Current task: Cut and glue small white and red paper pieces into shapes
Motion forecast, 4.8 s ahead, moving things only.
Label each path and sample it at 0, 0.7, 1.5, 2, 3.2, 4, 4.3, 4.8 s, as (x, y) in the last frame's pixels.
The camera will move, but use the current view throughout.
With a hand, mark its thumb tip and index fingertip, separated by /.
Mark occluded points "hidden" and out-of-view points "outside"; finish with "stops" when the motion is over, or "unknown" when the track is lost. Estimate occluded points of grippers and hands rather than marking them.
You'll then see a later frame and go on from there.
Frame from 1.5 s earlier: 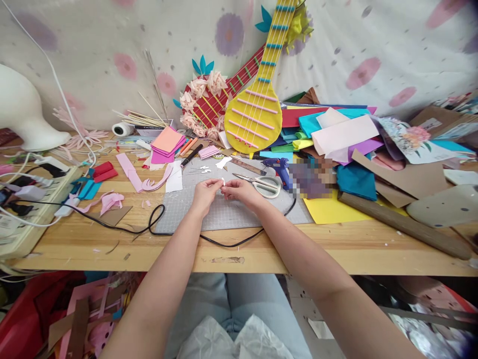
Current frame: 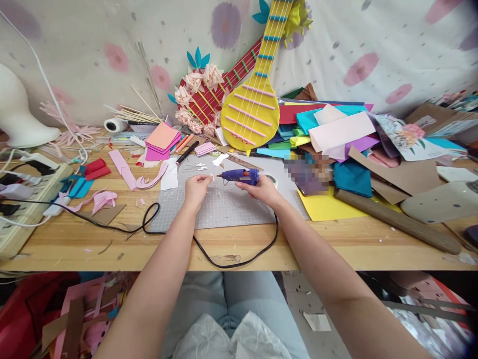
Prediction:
blue hot glue gun: (242, 176) (239, 178) (241, 176) (265, 160) (278, 164) stops
right hand: (236, 184)/(238, 184) (234, 186)/(235, 182) (235, 184)/(237, 181) (256, 166)/(257, 171) (213, 179)/(212, 182) stops

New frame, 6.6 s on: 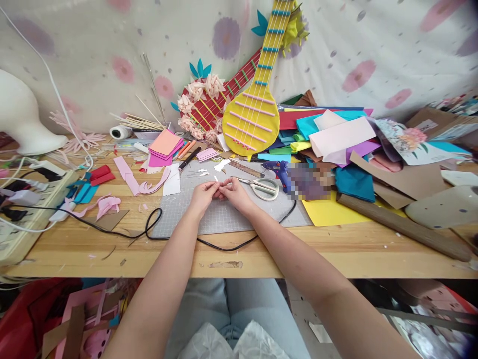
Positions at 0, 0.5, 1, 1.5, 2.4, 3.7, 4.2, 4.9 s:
white-handled scissors: (258, 186) (255, 185) (252, 183) (236, 187) stops
small white paper piece: (217, 179) (216, 177) (222, 183) (224, 184) stops
right hand: (217, 188)/(224, 185) (259, 179)/(260, 182) (257, 188)/(259, 183) (234, 198)/(239, 181) (239, 194)/(241, 187) (236, 194)/(242, 187) (233, 197)/(241, 186) (237, 196)/(241, 189)

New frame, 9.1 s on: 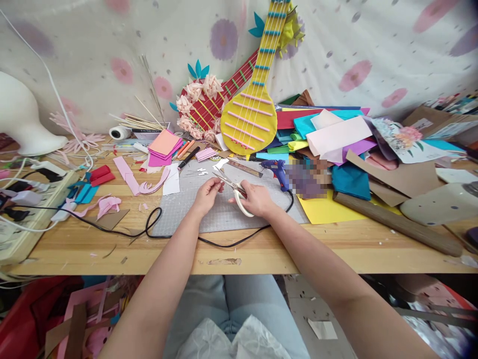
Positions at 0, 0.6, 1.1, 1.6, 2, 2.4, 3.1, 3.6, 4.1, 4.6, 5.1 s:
white-handled scissors: (236, 189) (236, 190) (243, 187) (238, 189) (238, 189) (240, 190) (240, 190) (245, 184) stops
small white paper piece: (223, 182) (223, 182) (225, 180) (227, 183) (226, 183) (226, 184) (225, 185) (228, 185) (224, 183) (201, 177) (195, 172)
left hand: (223, 183)/(224, 185) (223, 183)/(224, 186) (225, 184)/(227, 187) (226, 185)/(226, 190) (226, 185)/(226, 190) (225, 185)/(226, 190) (223, 186)/(225, 191) (226, 188)/(228, 189) (224, 186)/(224, 187) (201, 176)/(204, 179) (198, 170)/(196, 172)
right hand: (230, 198)/(241, 191) (230, 198)/(240, 192) (236, 193)/(242, 190) (232, 201)/(241, 193) (232, 200)/(242, 193) (235, 197)/(245, 192) (235, 200)/(245, 193) (239, 189)/(248, 189) stops

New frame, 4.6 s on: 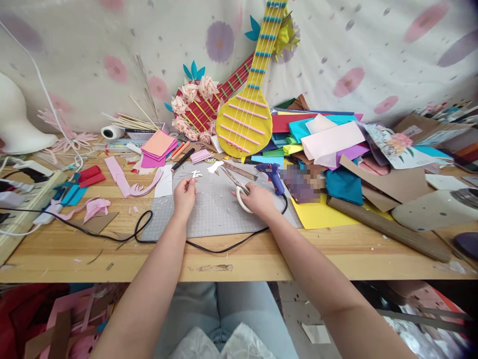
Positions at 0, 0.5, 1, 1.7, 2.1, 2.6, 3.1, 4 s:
left hand: (194, 179)/(197, 182) (191, 173)/(190, 175) (179, 169)/(180, 167) (183, 179)/(182, 176) (180, 179)/(180, 171) (187, 173)/(189, 173) (186, 172)/(187, 171) (191, 176)/(189, 175)
right hand: (234, 191)/(245, 193) (234, 194)/(244, 194) (234, 195)/(244, 195) (247, 193)/(247, 189) stops

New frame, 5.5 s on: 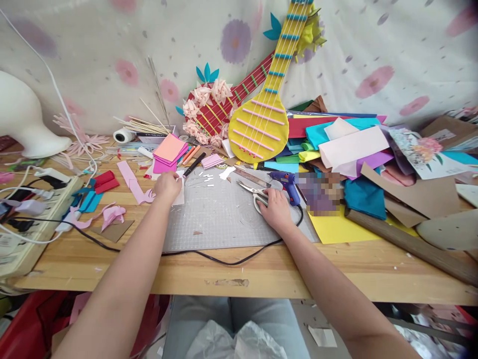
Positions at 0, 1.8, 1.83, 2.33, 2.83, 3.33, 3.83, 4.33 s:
white-handled scissors: (255, 192) (256, 194) (256, 194) (267, 198) stops
right hand: (260, 201)/(263, 194) (259, 200)/(263, 193) (259, 201)/(263, 193) (243, 193)/(241, 187) (234, 194)/(236, 187) (242, 188)/(243, 190) (233, 195)/(230, 195) (217, 195)/(217, 193)

